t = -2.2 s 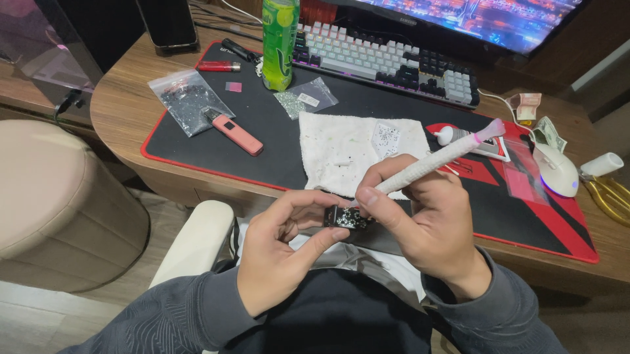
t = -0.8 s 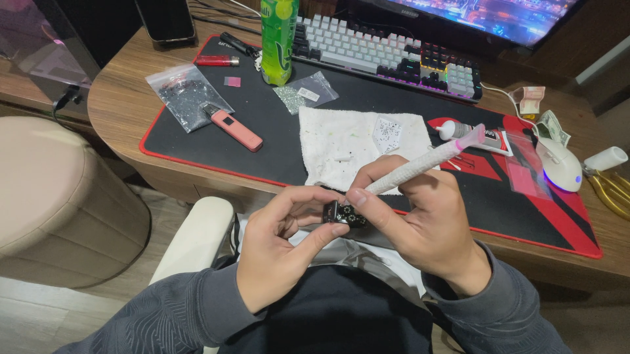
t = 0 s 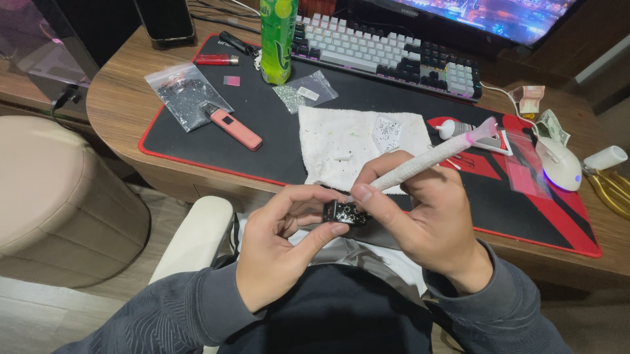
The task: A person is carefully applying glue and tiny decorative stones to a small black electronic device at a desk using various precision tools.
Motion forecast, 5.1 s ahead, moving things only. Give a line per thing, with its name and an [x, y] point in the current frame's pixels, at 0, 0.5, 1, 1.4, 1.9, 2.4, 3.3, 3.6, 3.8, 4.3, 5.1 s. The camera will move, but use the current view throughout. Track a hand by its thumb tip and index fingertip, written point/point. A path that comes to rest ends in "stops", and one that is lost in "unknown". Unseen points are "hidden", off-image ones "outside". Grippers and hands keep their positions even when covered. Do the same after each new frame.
small black device with rhinestones: [345, 213] [352, 222] [357, 226] [358, 227] [357, 227] [355, 222] [349, 216] stops
white picker pen with pink end: [421, 161] [459, 100] [426, 108] [424, 106] [423, 106] [446, 92] [420, 160] [415, 162] [413, 164] [412, 168] [409, 170]
left hand: [345, 228]/[336, 197] [338, 226]/[340, 207] [343, 234]/[343, 214] [345, 236]/[344, 215] [344, 235]/[343, 214] [351, 233]/[346, 207] [345, 230]/[335, 202] stops
right hand: [360, 188]/[360, 192] [420, 108]/[419, 112] [405, 112]/[404, 118] [401, 114]/[400, 122] [401, 115]/[398, 120] [409, 102]/[407, 106] [361, 190]/[363, 192] [357, 193]/[360, 194] [356, 194]/[359, 195] stops

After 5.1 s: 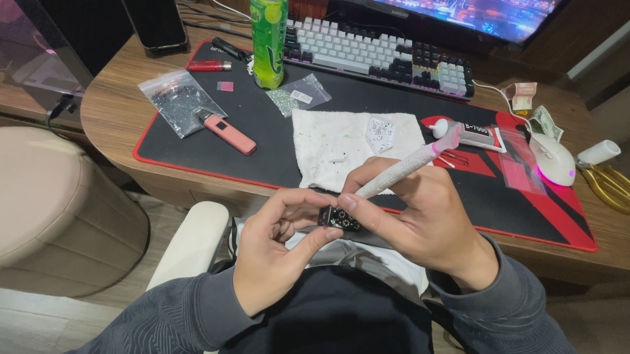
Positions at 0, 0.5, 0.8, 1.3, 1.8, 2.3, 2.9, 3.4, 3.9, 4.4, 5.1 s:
small black device with rhinestones: [341, 218] [342, 221] [344, 222] [342, 216] [344, 216] [343, 215] [342, 214] [334, 209] stops
white picker pen with pink end: [398, 170] [428, 147] [459, 97] [439, 107] [421, 111] [415, 107] [416, 107] [427, 131] [401, 156] [399, 159] [396, 165]
left hand: [338, 232]/[326, 203] [340, 234]/[325, 207] [329, 231]/[324, 214] [327, 227]/[320, 212] [336, 230]/[322, 211] [335, 230]/[324, 212] [335, 228]/[325, 207] [331, 223]/[320, 200] stops
right hand: [346, 200]/[348, 197] [363, 177]/[362, 183] [409, 110]/[408, 122] [408, 117]/[406, 119] [400, 117]/[400, 126] [394, 116]/[394, 123] [394, 117]/[392, 124] [368, 161]/[366, 166] [343, 184]/[343, 192] [341, 186]/[343, 191] [340, 189]/[339, 190]

